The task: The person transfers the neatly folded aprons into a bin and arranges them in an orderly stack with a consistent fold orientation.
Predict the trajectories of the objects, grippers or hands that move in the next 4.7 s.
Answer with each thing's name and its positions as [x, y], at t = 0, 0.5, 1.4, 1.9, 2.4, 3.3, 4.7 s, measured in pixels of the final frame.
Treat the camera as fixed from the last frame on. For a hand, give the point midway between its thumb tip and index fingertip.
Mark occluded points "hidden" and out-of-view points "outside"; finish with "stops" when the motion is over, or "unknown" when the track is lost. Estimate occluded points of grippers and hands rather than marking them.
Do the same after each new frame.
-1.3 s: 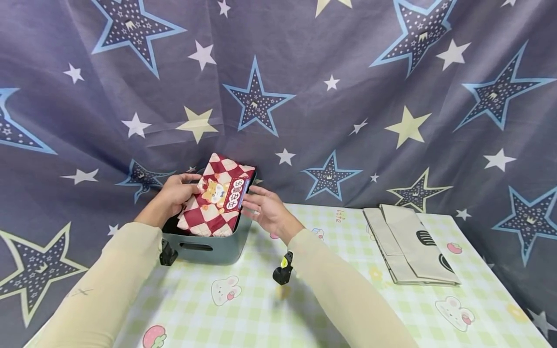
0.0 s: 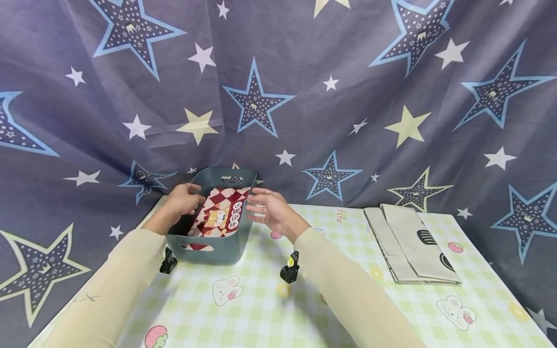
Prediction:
left hand: [197, 194] [207, 190] [238, 193] [263, 202] [282, 208] [314, 222] [352, 238]
right hand: [244, 193] [251, 192] [280, 200] [310, 211] [340, 217] [378, 226] [391, 246]

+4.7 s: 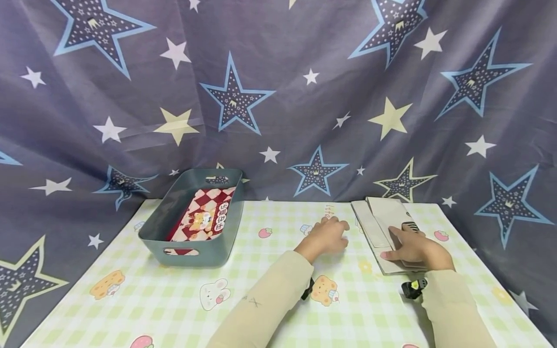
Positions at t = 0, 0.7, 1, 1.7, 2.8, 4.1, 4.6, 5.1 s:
beige folded apron with utensil print: [393, 235] [385, 234] [380, 234] [370, 235] [372, 235] [363, 228] [350, 221] [335, 216]
left hand: [340, 233] [343, 227] [340, 226] [330, 223] [329, 227] [328, 218] [315, 210] [298, 206]
right hand: [378, 240] [369, 240] [364, 241] [350, 244] [390, 235] [374, 226] [362, 218] [348, 215]

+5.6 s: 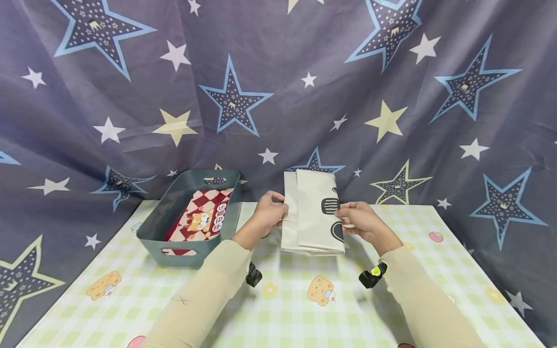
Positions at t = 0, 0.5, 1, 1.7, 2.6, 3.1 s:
beige folded apron with utensil print: [312, 212] [292, 204] [267, 198] [227, 201] [196, 196] [194, 200]
left hand: [279, 203] [258, 196] [234, 190] [197, 192] [170, 184] [168, 189]
right hand: [327, 211] [309, 202] [286, 197] [250, 196] [221, 194] [220, 194]

